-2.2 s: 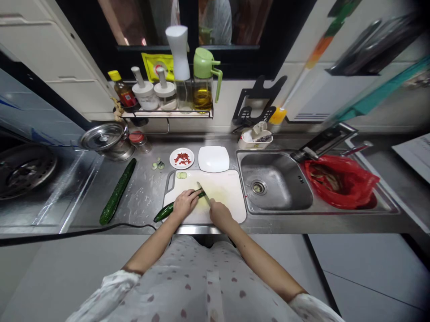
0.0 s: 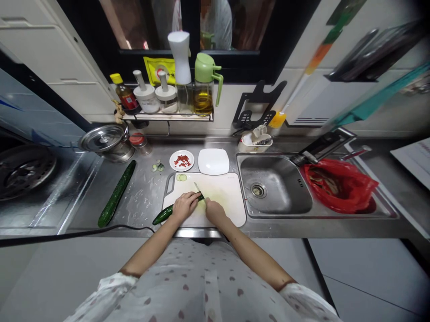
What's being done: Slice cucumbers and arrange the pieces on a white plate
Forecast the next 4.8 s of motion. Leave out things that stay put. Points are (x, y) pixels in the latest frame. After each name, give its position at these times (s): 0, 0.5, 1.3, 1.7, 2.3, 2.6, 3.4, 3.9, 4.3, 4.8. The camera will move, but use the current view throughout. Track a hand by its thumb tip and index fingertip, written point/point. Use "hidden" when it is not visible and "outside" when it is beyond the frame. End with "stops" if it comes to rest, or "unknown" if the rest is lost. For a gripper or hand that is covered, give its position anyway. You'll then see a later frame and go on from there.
kitchen knife with black handle: (204, 199) (203, 198) (204, 198) (202, 195) (204, 198) (204, 199) (214, 196) (212, 197) (213, 198) (222, 194)
thin cucumber slice: hidden hidden hidden hidden hidden hidden (203, 190) (202, 191) (198, 188) (185, 179)
left hand: (197, 200)/(201, 194) (197, 200)/(201, 194) (197, 200)/(201, 194) (197, 199)/(201, 194) (197, 199)/(201, 194) (197, 200)/(201, 194) (196, 186)/(196, 181) (201, 193)/(200, 189) (195, 187)/(196, 186) (183, 180)/(182, 178)
right hand: (211, 207)/(207, 204) (210, 207)/(207, 203) (211, 208)/(208, 205) (208, 203)/(204, 199) (212, 209)/(208, 205) (211, 209)/(207, 205) (219, 199)/(216, 192) (217, 201)/(212, 195) (219, 201)/(215, 195) (228, 200)/(227, 199)

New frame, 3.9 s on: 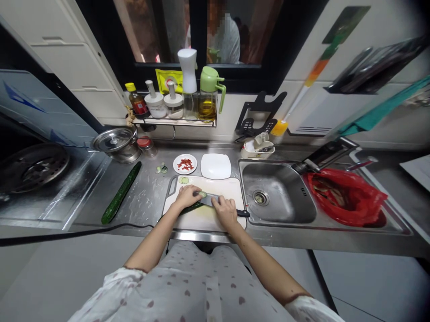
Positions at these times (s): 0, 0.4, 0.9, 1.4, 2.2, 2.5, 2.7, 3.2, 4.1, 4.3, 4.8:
kitchen knife with black handle: (212, 200) (213, 201) (222, 198) (221, 198) (220, 198) (217, 199) (211, 200) (207, 202) (207, 203) (207, 204) (208, 206)
thin cucumber slice: (202, 194) (199, 190) (187, 181) stops
left hand: (202, 196)/(201, 192) (196, 190)/(197, 189) (184, 183)/(184, 181) (184, 182)/(185, 179) (198, 203)/(199, 199) (201, 207)/(202, 201) (199, 205)/(201, 200) stops
right hand: (217, 204)/(212, 198) (219, 204)/(215, 199) (228, 204)/(227, 203) (226, 204)/(226, 203) (227, 205)/(226, 206) (222, 207)/(222, 207) (215, 208)/(215, 209) (212, 209)/(211, 210) (213, 212)/(211, 211) (215, 214)/(212, 213) (216, 216)/(213, 216)

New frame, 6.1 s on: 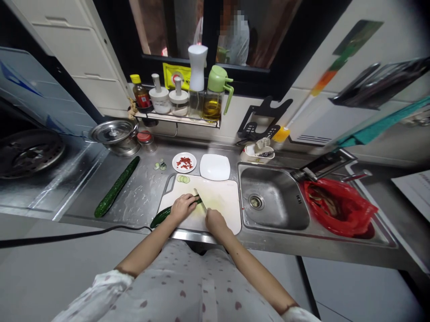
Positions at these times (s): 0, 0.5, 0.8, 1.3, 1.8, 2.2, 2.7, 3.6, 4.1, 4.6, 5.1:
kitchen knife with black handle: (204, 207) (203, 207) (204, 207) (204, 207) (203, 206) (202, 205) (206, 210) (201, 202) (207, 215) (212, 218) (215, 205)
right hand: (211, 216)/(208, 216) (211, 217)/(208, 216) (211, 217)/(208, 217) (210, 217)/(207, 216) (209, 214)/(205, 214) (209, 214)/(206, 213) (213, 220)/(209, 219) (209, 213)/(204, 211) (215, 226)/(211, 225) (219, 228)/(216, 228) (224, 212)/(221, 205)

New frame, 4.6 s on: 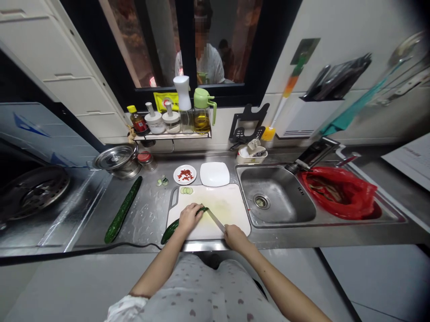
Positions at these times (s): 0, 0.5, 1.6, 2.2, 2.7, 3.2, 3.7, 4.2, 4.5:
kitchen knife with black handle: (220, 224) (221, 210) (227, 212) (230, 213) (229, 213) (228, 213) (223, 206) (213, 211) (211, 212)
thin cucumber slice: hidden (212, 206) (204, 197) (191, 190) stops
left hand: (202, 211)/(204, 207) (199, 208)/(200, 204) (201, 198)/(201, 197) (188, 192)/(186, 189) (189, 192)/(188, 190) (191, 194)/(192, 193) (194, 206)/(195, 206) (200, 211)/(203, 206) (200, 211)/(204, 206)
right hand: (229, 233)/(226, 233) (231, 216)/(227, 209) (238, 217)/(234, 206) (242, 220)/(237, 210) (241, 220)/(237, 209) (239, 220)/(235, 209) (232, 213)/(228, 208) (218, 217)/(217, 216) (218, 220)/(217, 219)

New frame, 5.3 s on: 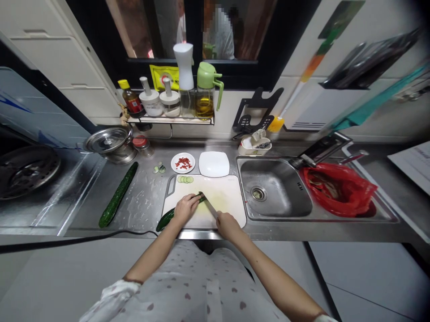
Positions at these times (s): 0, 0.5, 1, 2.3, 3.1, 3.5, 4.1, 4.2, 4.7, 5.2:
kitchen knife with black handle: (212, 209) (210, 209) (210, 208) (208, 208) (207, 206) (206, 205) (210, 210) (210, 210) (205, 201) (210, 211)
right hand: (220, 219)/(218, 219) (218, 217)/(215, 217) (218, 217)/(215, 216) (216, 217)/(212, 216) (216, 216)/(211, 215) (215, 215)/(211, 213) (218, 221)/(215, 219) (218, 220)/(215, 219) (214, 212)/(209, 210) (219, 221)/(215, 219)

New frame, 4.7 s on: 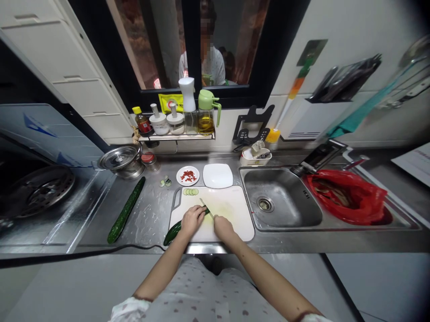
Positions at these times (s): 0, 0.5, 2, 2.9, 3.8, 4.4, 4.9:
kitchen knife with black handle: (211, 213) (217, 223) (227, 216) (234, 221) (234, 222) (235, 222) (228, 214)
thin cucumber slice: hidden hidden (210, 209) (199, 198) (198, 192) stops
left hand: (203, 212)/(207, 209) (203, 212)/(206, 208) (206, 207)/(206, 202) (197, 198)/(196, 197) (194, 192)/(195, 190) (195, 192)/(196, 191) (198, 207)/(199, 206)
right hand: (220, 223)/(215, 222) (226, 233)/(222, 232) (236, 221)/(232, 211) (244, 228)/(241, 218) (245, 230)/(241, 220) (246, 230)/(241, 220) (236, 220)/(233, 218)

